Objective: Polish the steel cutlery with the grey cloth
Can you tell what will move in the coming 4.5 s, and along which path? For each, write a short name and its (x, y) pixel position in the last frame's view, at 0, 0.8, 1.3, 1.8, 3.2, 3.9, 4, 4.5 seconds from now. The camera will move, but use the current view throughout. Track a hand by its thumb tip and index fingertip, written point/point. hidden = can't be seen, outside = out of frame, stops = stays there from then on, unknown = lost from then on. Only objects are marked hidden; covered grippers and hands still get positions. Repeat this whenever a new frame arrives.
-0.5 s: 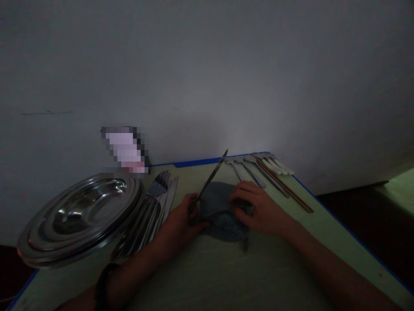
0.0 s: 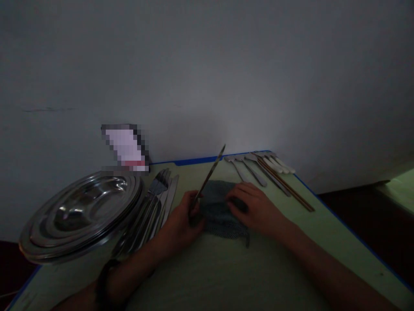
steel table knife: (204, 185) (194, 180) (203, 179) (208, 186) (219, 197) (205, 192) (204, 193) (212, 192)
grey cloth: (223, 210) (217, 206) (221, 210) (227, 197) (223, 196) (207, 176) (206, 174) (218, 166)
left hand: (203, 217)/(204, 198) (197, 208)/(196, 197) (204, 212)/(201, 202) (203, 202)/(207, 209) (212, 214)/(212, 226) (207, 204)/(210, 205) (207, 204)/(209, 206) (210, 212)/(210, 219)
right hand: (230, 204)/(226, 204) (227, 219)/(225, 215) (233, 195)/(227, 180) (237, 188)/(235, 186) (224, 201)/(222, 194) (208, 166)/(203, 167) (209, 163)/(204, 166) (223, 157)/(219, 161)

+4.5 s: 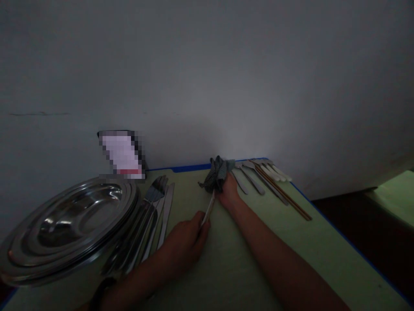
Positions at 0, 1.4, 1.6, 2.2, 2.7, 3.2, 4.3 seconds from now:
steel table knife: (212, 201) (207, 206) (203, 202) (201, 205) (221, 195) (218, 194) (222, 196)
grey cloth: (217, 174) (212, 178) (207, 180) (202, 183) (245, 158) (238, 159) (239, 156)
left hand: (210, 222)/(209, 229) (212, 225)/(213, 218) (206, 214)/(208, 212) (205, 210)/(206, 220) (210, 220)/(209, 234) (209, 219)/(203, 239) (211, 224)/(211, 242)
right hand: (222, 165)/(218, 169) (214, 170)/(211, 181) (204, 175)/(203, 177) (198, 181)/(197, 178) (254, 143)/(246, 164) (248, 152)/(232, 166) (252, 145)/(238, 147)

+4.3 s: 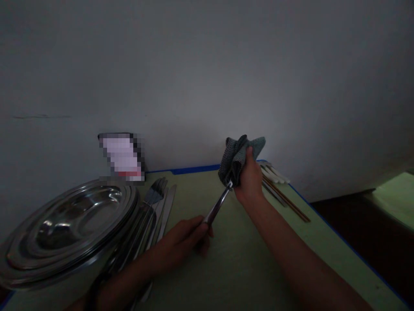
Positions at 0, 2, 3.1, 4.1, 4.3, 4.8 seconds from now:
steel table knife: (222, 198) (219, 199) (204, 197) (215, 193) (214, 191) (211, 188)
grey cloth: (238, 158) (225, 166) (214, 171) (237, 154) (237, 154) (220, 164)
left hand: (211, 226)/(210, 244) (211, 234)/(199, 254) (202, 216)/(202, 225) (203, 220)/(202, 233) (202, 219)/(200, 233) (201, 216)/(199, 231)
right hand: (250, 147)/(237, 150) (235, 154)/(224, 161) (219, 163)/(213, 173) (257, 147)/(235, 145) (258, 148)/(239, 142) (233, 155)/(220, 152)

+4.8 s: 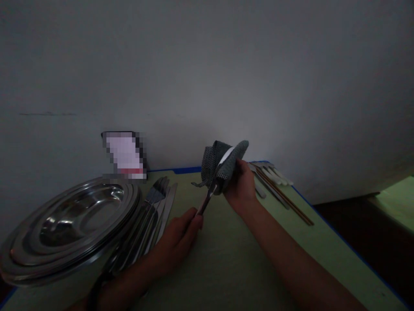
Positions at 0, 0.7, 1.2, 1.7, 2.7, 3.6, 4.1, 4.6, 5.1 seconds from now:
steel table knife: (212, 188) (200, 194) (210, 204) (207, 204) (209, 207) (212, 207) (213, 209) stops
grey cloth: (222, 164) (199, 190) (219, 184) (215, 188) (217, 191) (223, 187) stops
left hand: (203, 217)/(200, 232) (198, 212)/(200, 224) (206, 220)/(205, 231) (206, 220)/(208, 227) (211, 224)/(208, 233) (206, 226)/(209, 210) (203, 243)/(214, 231) (200, 242)/(213, 239) (203, 239)/(215, 238)
right hand: (236, 155)/(222, 152) (205, 182)/(198, 190) (225, 173)/(219, 176) (217, 176)/(213, 179) (226, 173)/(216, 176) (230, 169)/(221, 179) (229, 170)/(219, 179) (226, 171)/(219, 178) (224, 174)/(219, 177)

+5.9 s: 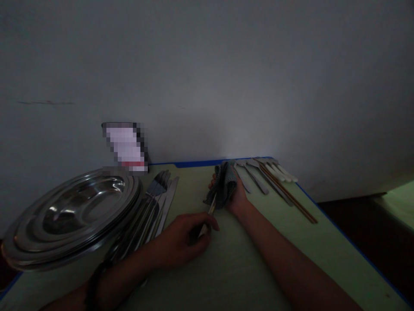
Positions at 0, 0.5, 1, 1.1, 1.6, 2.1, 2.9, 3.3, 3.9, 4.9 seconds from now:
steel table knife: (213, 203) (216, 207) (216, 209) (216, 209) (212, 206) (206, 197) (214, 201) (217, 205) (220, 205) (219, 200)
grey cloth: (223, 184) (226, 185) (227, 185) (227, 185) (222, 185) (204, 185) (218, 178) (221, 179) (219, 179) (215, 182)
left hand: (208, 237)/(216, 232) (207, 233)/(222, 233) (211, 238)/(219, 237) (213, 239)/(219, 237) (208, 229)/(215, 235) (203, 216)/(208, 226) (207, 229)/(215, 233) (209, 266)/(208, 264) (219, 269)/(216, 243) (219, 246)/(207, 237)
right hand: (228, 166)/(219, 172) (227, 169)/(221, 173) (224, 169)/(223, 174) (223, 170)/(223, 176) (227, 165)/(217, 172) (211, 173)/(204, 178) (226, 166)/(218, 172) (229, 165)/(222, 170) (226, 165)/(219, 172) (222, 167)/(215, 177)

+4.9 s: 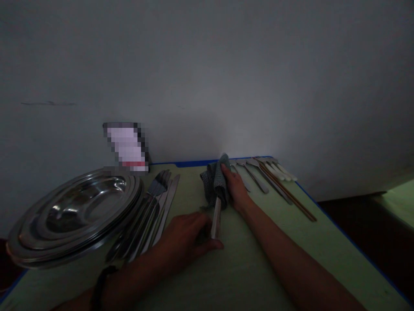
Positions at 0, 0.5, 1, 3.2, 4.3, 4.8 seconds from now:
steel table knife: (219, 199) (206, 190) (208, 186) (207, 194) (207, 192) (224, 184)
grey cloth: (215, 181) (207, 186) (208, 185) (215, 181) (214, 182) (226, 171)
left hand: (220, 244)/(207, 235) (207, 214)/(202, 226) (210, 215)/(205, 226) (204, 208)/(208, 219) (206, 210)/(203, 221) (211, 220)/(207, 233)
right hand: (222, 166)/(215, 176) (208, 176)/(205, 179) (203, 187)/(203, 178) (219, 167)/(217, 177) (219, 167)/(222, 183) unknown

